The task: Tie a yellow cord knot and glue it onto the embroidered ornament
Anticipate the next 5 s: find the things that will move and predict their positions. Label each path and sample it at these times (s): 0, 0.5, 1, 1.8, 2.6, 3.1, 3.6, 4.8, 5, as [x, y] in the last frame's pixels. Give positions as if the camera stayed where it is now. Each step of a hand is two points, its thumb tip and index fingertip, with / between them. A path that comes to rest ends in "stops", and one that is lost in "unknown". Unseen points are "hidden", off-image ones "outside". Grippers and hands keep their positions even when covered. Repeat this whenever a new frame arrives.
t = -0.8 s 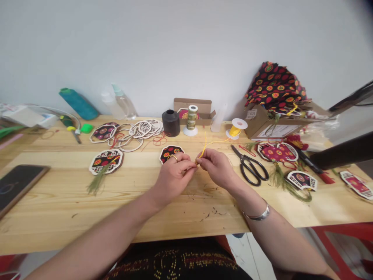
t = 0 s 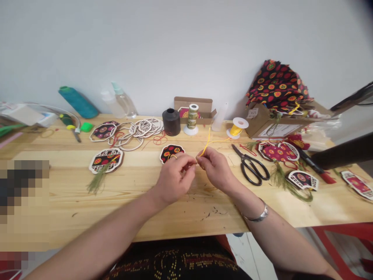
left hand: [193, 168]/[198, 164] [196, 162]/[196, 162] [197, 165]/[197, 165] [193, 159]/[193, 160] [192, 159]/[191, 159] [198, 165]/[198, 167] [196, 162]/[196, 163] stops
right hand: [199, 158]/[199, 161] [196, 158]/[200, 163] [196, 160]/[200, 165] [199, 160]/[202, 165] [195, 165]/[198, 171] [197, 157]/[204, 164] [193, 160]/[192, 165] [199, 157]/[203, 165] [200, 156]/[202, 164]

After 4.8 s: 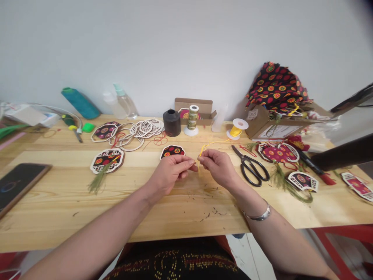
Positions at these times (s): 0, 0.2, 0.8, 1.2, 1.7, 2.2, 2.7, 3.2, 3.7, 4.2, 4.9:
left hand: [196, 161]/[196, 164] [196, 163]/[196, 165] [197, 168]/[201, 169] [194, 171]/[200, 170] [199, 173]/[202, 173] [187, 156]/[188, 164] [195, 162]/[197, 164] [194, 166]/[199, 164] [195, 168]/[198, 166] [196, 167]/[199, 167] [197, 168]/[197, 169]

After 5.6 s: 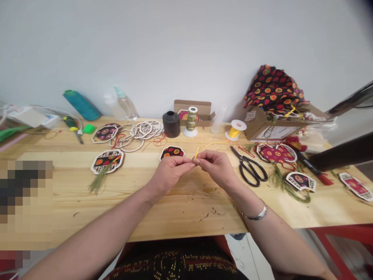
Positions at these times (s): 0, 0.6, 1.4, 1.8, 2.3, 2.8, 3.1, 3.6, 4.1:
left hand: [196, 163]/[198, 164] [191, 157]/[191, 160] [191, 157]/[192, 160] [192, 159]/[191, 158] [192, 159]/[192, 159] [193, 159]/[193, 159] [195, 160]/[194, 161] [195, 162]/[196, 165] [196, 165]/[196, 170]
right hand: [194, 160]/[195, 162] [197, 159]/[195, 162] [195, 164]/[192, 167] [195, 167]/[195, 171] [196, 168]/[195, 173] [194, 165]/[195, 169] [188, 165]/[194, 159] [194, 157]/[193, 162] [192, 162]/[189, 163]

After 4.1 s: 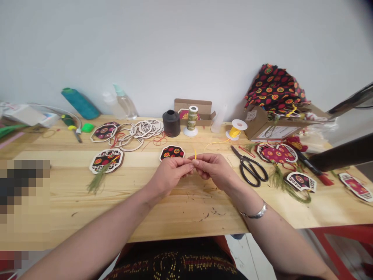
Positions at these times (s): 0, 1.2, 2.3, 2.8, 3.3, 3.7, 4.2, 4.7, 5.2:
left hand: [196, 165]/[197, 169] [197, 164]/[197, 169] [194, 169]/[200, 169] [193, 171]/[199, 170] [197, 167]/[198, 158] [198, 169]/[200, 167] [193, 166]/[197, 166] [196, 167]/[199, 163] [196, 165]/[197, 165]
right hand: [192, 162]/[190, 163] [195, 161]/[198, 166] [196, 157]/[199, 163] [196, 156]/[200, 162] [197, 160]/[196, 164] [194, 163]/[193, 168] [195, 161]/[195, 166] [194, 161]/[196, 165] [192, 160]/[197, 163]

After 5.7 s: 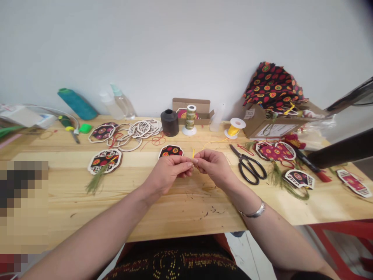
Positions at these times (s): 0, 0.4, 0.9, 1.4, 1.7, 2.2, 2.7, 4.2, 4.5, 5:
left hand: [194, 164]/[196, 164] [193, 163]/[196, 163] [190, 158]/[190, 161] [191, 158]/[190, 159] [193, 160]/[190, 161] [195, 161]/[195, 166] [195, 164]/[196, 167] [195, 162]/[195, 164] stops
right hand: [190, 159]/[195, 162] [192, 159]/[196, 161] [195, 158]/[196, 162] [193, 165]/[191, 168] [193, 169]/[191, 170] [194, 154]/[196, 164] [196, 152]/[195, 164] [195, 158]/[198, 164] [194, 158]/[194, 163] [196, 158]/[194, 163]

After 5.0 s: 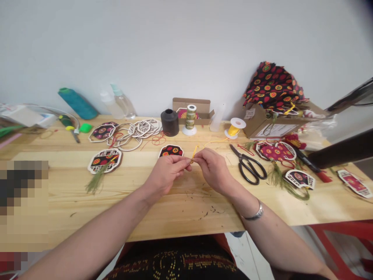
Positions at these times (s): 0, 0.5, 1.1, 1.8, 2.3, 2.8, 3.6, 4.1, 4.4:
right hand: [196, 158]/[194, 163] [197, 156]/[196, 161] [196, 158]/[193, 161] [196, 158]/[193, 162] [195, 160]/[193, 164] [195, 158]/[193, 162] [193, 159]/[194, 162] [191, 165]/[188, 167] [193, 168]/[191, 171]

